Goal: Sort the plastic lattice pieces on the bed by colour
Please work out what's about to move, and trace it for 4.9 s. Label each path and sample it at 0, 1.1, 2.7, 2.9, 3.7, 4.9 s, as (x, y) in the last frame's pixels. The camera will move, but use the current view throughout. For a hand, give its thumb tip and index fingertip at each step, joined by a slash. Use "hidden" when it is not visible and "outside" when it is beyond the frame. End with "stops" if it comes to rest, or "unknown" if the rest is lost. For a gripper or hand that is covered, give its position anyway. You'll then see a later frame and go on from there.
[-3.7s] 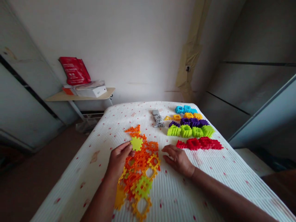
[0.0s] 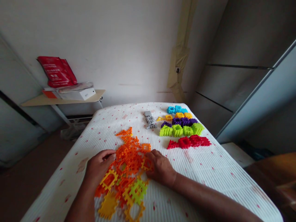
yellow square frame piece: (147, 164) (150, 161) (166, 117) stops
yellow square piece with arch opening: (109, 179) (109, 179) (109, 179) (109, 179) (108, 183) (139, 162)
left hand: (115, 154)/(115, 153) (114, 154)/(114, 153) (112, 154)/(113, 154) (111, 153)/(113, 153) (104, 179)/(104, 180) (136, 152)/(135, 142)
right hand: (150, 173)/(145, 157) (154, 164)/(145, 153) (164, 117)/(164, 114) (165, 117)/(162, 113) (151, 166)/(145, 166) (145, 167)/(132, 155)

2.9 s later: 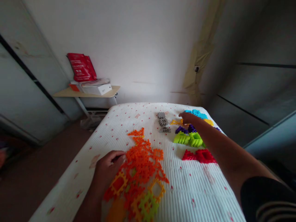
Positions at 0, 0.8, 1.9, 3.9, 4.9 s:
yellow square piece with arch opening: (119, 183) (118, 189) (152, 173) hidden hidden
left hand: (123, 156)/(125, 156) (114, 182)/(113, 183) (150, 160)/(147, 147) (128, 151)/(127, 148) (121, 155)/(122, 151)
right hand: (181, 121)/(178, 116) (165, 179)/(157, 178) (159, 181)/(145, 164) unknown

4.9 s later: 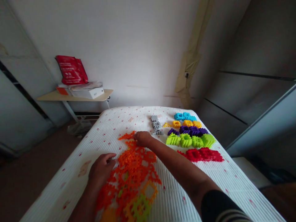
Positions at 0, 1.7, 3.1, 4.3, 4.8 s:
yellow triangle piece: (131, 143) (166, 124) stops
yellow square piece with round opening: (149, 191) (149, 191) (149, 191) (149, 191) (162, 186)
right hand: (138, 143)/(136, 140) (166, 124)/(167, 121) (150, 178)/(142, 178) (173, 191)/(163, 178) (166, 196)/(157, 182)

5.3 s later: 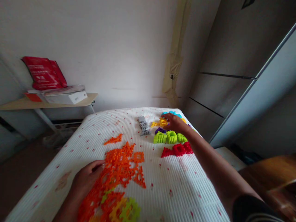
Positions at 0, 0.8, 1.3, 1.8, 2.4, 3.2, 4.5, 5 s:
yellow square lattice piece: (118, 210) (118, 210) (118, 210) (118, 210) (114, 216) (131, 167) hidden hidden
right hand: (164, 129)/(161, 118) (167, 123)/(161, 118) (166, 123)/(161, 118) (159, 116)/(158, 115) outside/(117, 202) (133, 182)/(127, 155) unknown

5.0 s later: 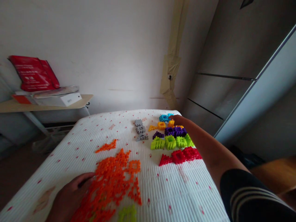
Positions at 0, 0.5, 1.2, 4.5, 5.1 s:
solid yellow square piece: outside outside outside (184, 125) (184, 125)
lime green square window piece: (128, 215) (128, 215) (128, 215) (128, 215) (114, 211)
left hand: (92, 177)/(94, 177) (90, 179)/(93, 176) outside (99, 201)/(101, 189) outside/(117, 208)

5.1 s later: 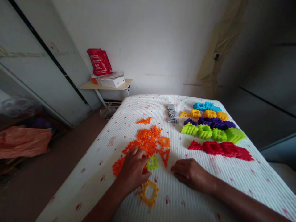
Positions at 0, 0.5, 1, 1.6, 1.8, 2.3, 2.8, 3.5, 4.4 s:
lime green square window piece: (152, 163) (156, 160) (157, 157) (166, 149) (171, 153) (178, 165) (212, 136) (219, 133) (220, 134)
left hand: (148, 171)/(152, 163) (151, 166)/(154, 163) (148, 160)/(151, 156) (161, 150)/(159, 150) (164, 154)/(162, 154) (167, 164)/(173, 166) (168, 164)/(173, 159) (168, 164)/(172, 159) (130, 164)/(130, 167)
right hand: (176, 174)/(174, 177) (173, 172)/(173, 174) (174, 170)/(170, 171) (181, 157)/(178, 155) (184, 155)/(180, 156) (182, 178)/(176, 160) (212, 145)/(207, 130) (223, 137)/(219, 126) (177, 172)/(176, 176)

